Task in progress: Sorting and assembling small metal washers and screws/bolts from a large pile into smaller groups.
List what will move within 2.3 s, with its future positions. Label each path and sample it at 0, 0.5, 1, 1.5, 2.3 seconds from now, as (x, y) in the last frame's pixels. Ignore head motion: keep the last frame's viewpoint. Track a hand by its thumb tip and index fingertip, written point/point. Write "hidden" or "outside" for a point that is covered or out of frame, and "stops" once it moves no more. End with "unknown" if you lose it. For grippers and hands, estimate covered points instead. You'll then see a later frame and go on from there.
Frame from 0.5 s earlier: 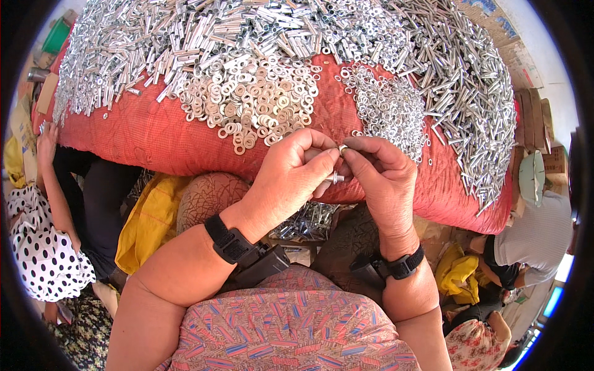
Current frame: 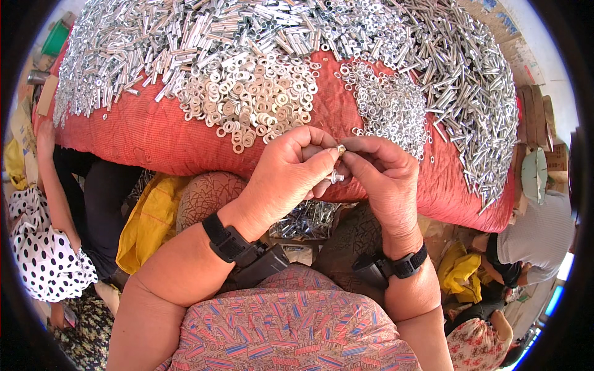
silver bolt with washer: (335, 177) (333, 178) (331, 171) (329, 163) (325, 176)
small metal nut: hidden hidden hidden (349, 160) (332, 177)
left hand: (336, 151)/(337, 150) (335, 154)/(333, 153) (329, 149)/(329, 150) (328, 143)/(324, 144) (327, 151)/(323, 149)
right hand: (348, 157)/(346, 144) (348, 164)/(347, 156) (361, 160)/(361, 152) (348, 171)/(347, 158) (336, 179)/(340, 181)

